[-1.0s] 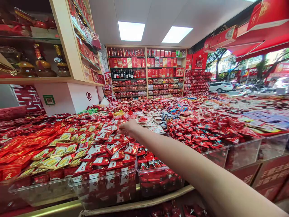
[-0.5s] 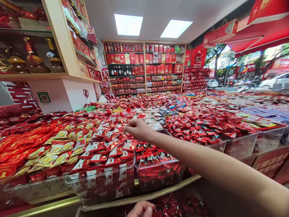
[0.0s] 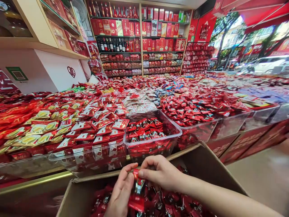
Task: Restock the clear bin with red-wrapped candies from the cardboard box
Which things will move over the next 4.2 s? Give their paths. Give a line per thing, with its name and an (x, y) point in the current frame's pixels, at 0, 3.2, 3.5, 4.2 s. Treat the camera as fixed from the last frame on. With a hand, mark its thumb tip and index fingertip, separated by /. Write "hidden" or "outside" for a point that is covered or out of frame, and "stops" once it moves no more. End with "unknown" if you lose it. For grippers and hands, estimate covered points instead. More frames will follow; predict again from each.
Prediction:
red and black wrapped candy: hidden hidden (152, 194) (152, 186)

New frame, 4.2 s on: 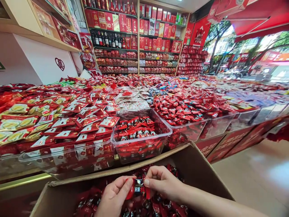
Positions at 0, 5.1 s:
right hand: (143, 183)/(147, 184) (122, 119)/(126, 120)

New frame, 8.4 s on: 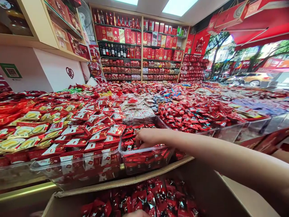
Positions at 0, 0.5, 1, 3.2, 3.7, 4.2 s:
right hand: (140, 148)/(139, 147) (143, 156)/(141, 156) outside (130, 145)/(129, 143) (141, 205)/(142, 203) outside

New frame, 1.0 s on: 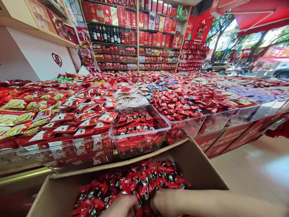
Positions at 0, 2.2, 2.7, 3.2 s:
right hand: (159, 214)/outside (121, 132)/(121, 130) (129, 181)/(131, 180) (153, 201)/(149, 203)

